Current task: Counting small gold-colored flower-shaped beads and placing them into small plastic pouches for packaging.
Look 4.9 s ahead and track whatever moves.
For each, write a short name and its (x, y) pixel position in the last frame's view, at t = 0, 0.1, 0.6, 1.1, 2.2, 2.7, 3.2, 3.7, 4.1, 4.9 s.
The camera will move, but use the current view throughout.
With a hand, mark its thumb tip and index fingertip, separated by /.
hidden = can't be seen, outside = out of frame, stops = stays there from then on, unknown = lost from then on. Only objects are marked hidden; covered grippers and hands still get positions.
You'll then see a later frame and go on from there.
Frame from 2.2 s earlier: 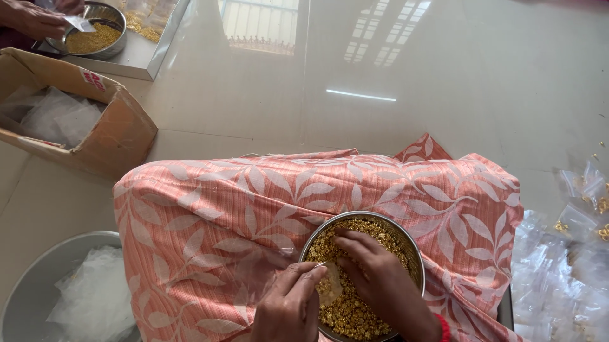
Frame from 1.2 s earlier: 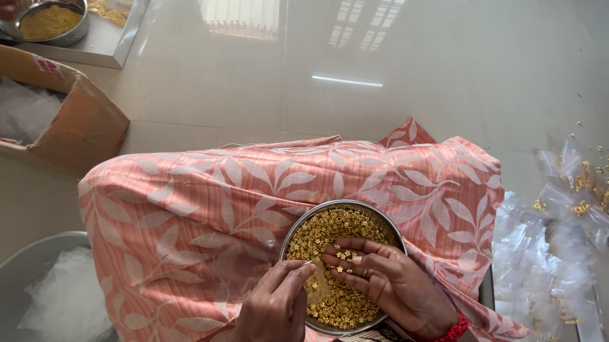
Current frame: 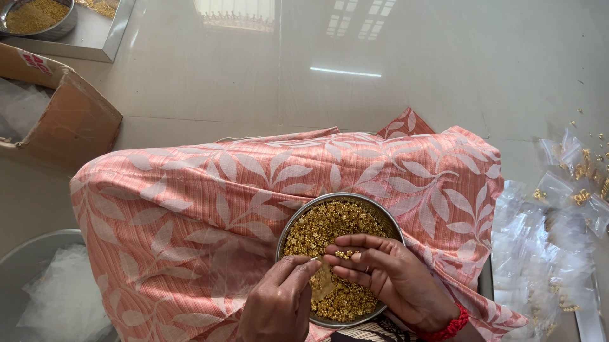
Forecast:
small clear plastic pouch: (322, 279) (322, 279) (321, 281) (319, 280) (335, 288) (337, 285) (487, 224) (596, 325) (565, 280) hidden
pinch of gold flower beads: (345, 255) (348, 253) (360, 253) (345, 259) hidden (337, 294) (482, 223) (579, 327) hidden hidden
left hand: (307, 280)/(313, 261) (308, 280)/(314, 261) (307, 280)/(313, 262) (304, 282)/(310, 262) (329, 285)/(332, 260) (321, 279)/(330, 261) (319, 266)/(315, 241) (322, 258)/(326, 239) (348, 268)/(351, 251) (232, 263)/(228, 267)
right hand: (358, 251)/(338, 243) (361, 249)/(337, 241) (350, 253)/(345, 249) (331, 268)/(333, 261) (351, 298)/(339, 264) (338, 302)/(339, 274) (516, 237)/(515, 229) (604, 332)/(597, 335) (562, 288)/(572, 287) (450, 207)/(444, 194)

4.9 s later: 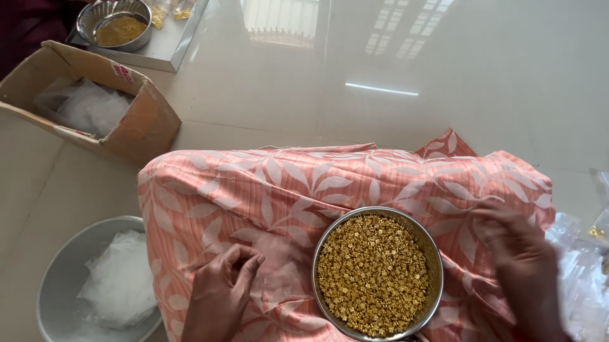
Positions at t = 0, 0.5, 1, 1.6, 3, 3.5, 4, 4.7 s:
small clear plastic pouch: (276, 261) (289, 266) (294, 235) (297, 226) (333, 253) (333, 252) (336, 262) (330, 264)
left hand: (260, 259)/(255, 262) (272, 270)/(271, 273) (259, 259)/(251, 270) (338, 273)/(313, 240) (319, 268)/(318, 270) (325, 268)/(322, 268) (326, 269)/(326, 266) (334, 274)/(318, 243)
right hand: (482, 228)/(476, 213) (327, 257)/(324, 215) (336, 233)/(330, 220) (332, 223)/(333, 227) (346, 276)/(345, 254) (343, 277)/(340, 256) (342, 295)/(341, 274) (344, 287)/(346, 271)

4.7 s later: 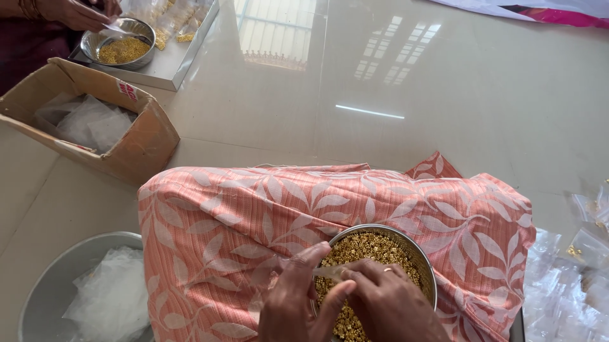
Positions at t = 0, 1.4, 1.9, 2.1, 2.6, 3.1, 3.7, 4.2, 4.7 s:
small clear plastic pouch: (330, 275) (329, 302) (339, 301) (340, 298) (348, 301) (349, 301) (347, 303) (347, 303) (355, 303)
pinch of gold flower beads: hidden hidden hidden (371, 285) (379, 280) (381, 283) (382, 280) (380, 281) (407, 280)
left hand: (335, 283)/(319, 253) (318, 294)/(321, 281) (324, 303)/(333, 283) (325, 299)/(334, 281) (336, 301)/(343, 285) (338, 301)/(345, 284) (338, 299)/(343, 283) (339, 303)/(346, 285) (347, 298)/(352, 284)
right hand: (344, 298)/(345, 281) (360, 293)/(355, 265) (359, 300)/(355, 291) (373, 291)/(368, 284) (396, 270)/(373, 264) (396, 283)/(375, 269) (403, 263)/(376, 262) (398, 275)/(374, 264) (406, 285)/(395, 277)

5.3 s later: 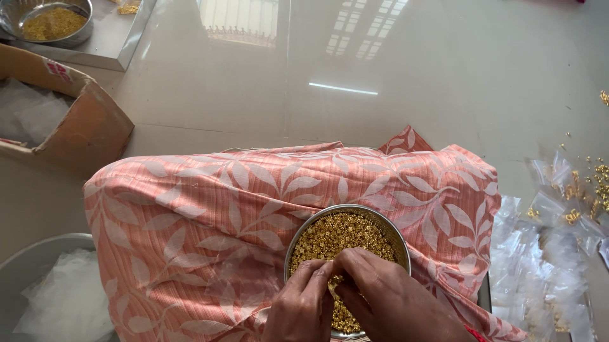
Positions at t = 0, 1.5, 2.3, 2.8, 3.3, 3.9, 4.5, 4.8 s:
small clear plastic pouch: (335, 285) (337, 279) outside hidden hidden hidden hidden hidden
small clear plastic pouch: hidden hidden hidden hidden (245, 286) (275, 266) (292, 277) (287, 289)
left hand: (327, 287)/(331, 259) (317, 271)/(327, 254) (315, 267)/(322, 254) (330, 280)/(334, 263) (229, 279)/(215, 275) (243, 277)/(251, 281) (302, 290)/(276, 251) (282, 288)/(282, 274)
right hand: (339, 290)/(343, 277) (352, 300)/(356, 284) (606, 334)/outside (550, 284)/(560, 277) unknown

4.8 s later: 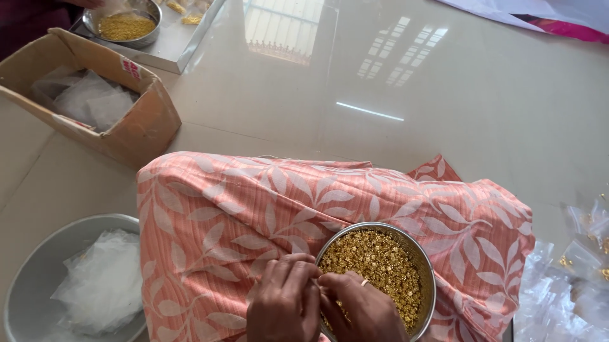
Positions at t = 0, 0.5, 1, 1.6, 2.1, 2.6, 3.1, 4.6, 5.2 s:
small clear plastic pouch: (316, 283) (305, 267) (311, 274) (324, 293) (333, 300) (335, 301) (338, 301) (334, 308) (340, 311)
pinch of gold flower beads: hidden hidden hidden hidden (379, 287) (373, 291) (372, 292) (366, 288) (365, 288)
left hand: (312, 280)/(314, 268) (305, 286)/(311, 276) (314, 288)/(313, 283) (305, 291)/(312, 271) (312, 296)/(324, 276) (316, 296)/(326, 277) (318, 296)/(329, 277) (317, 305)/(325, 288) (326, 305)/(335, 292)
right hand: (320, 296)/(326, 276) (318, 299)/(323, 284) (327, 296)/(329, 283) (364, 316)/(361, 295) (387, 291)/(375, 281) (383, 298)/(366, 277) (378, 290)/(365, 278) (377, 277)/(360, 276) (378, 277)/(359, 276)

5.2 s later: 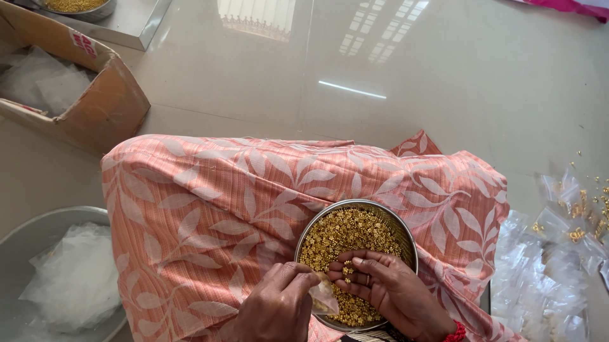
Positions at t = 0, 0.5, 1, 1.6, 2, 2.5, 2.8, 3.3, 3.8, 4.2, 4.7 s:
small clear plastic pouch: (323, 295) (314, 293) (309, 294) (311, 294) (311, 295) (331, 296) (347, 290) (349, 282) (340, 285) (339, 274) (344, 261)
pinch of gold flower beads: (347, 272) (364, 269) (346, 266) (343, 270) (346, 269) (354, 267) hidden hidden hidden hidden (342, 264)
left hand: (309, 291)/(317, 277) (302, 291)/(308, 278) (295, 292)/(301, 276) (296, 291)/(303, 277) (297, 291)/(303, 277) (316, 290)/(323, 277) (333, 284)/(339, 272) (341, 284)/(344, 271) (330, 282)/(336, 264) (328, 270)/(335, 259) (349, 276)/(332, 232)
right hand: (360, 259)/(342, 260) (357, 264)/(351, 265) (327, 278)/(326, 272) (323, 278)/(326, 275) (330, 274)/(329, 277) (365, 260)/(349, 259) (386, 277)/(374, 271) (365, 295)/(358, 280) (355, 294)/(346, 272) (350, 285)/(344, 265) (372, 279)/(370, 271)

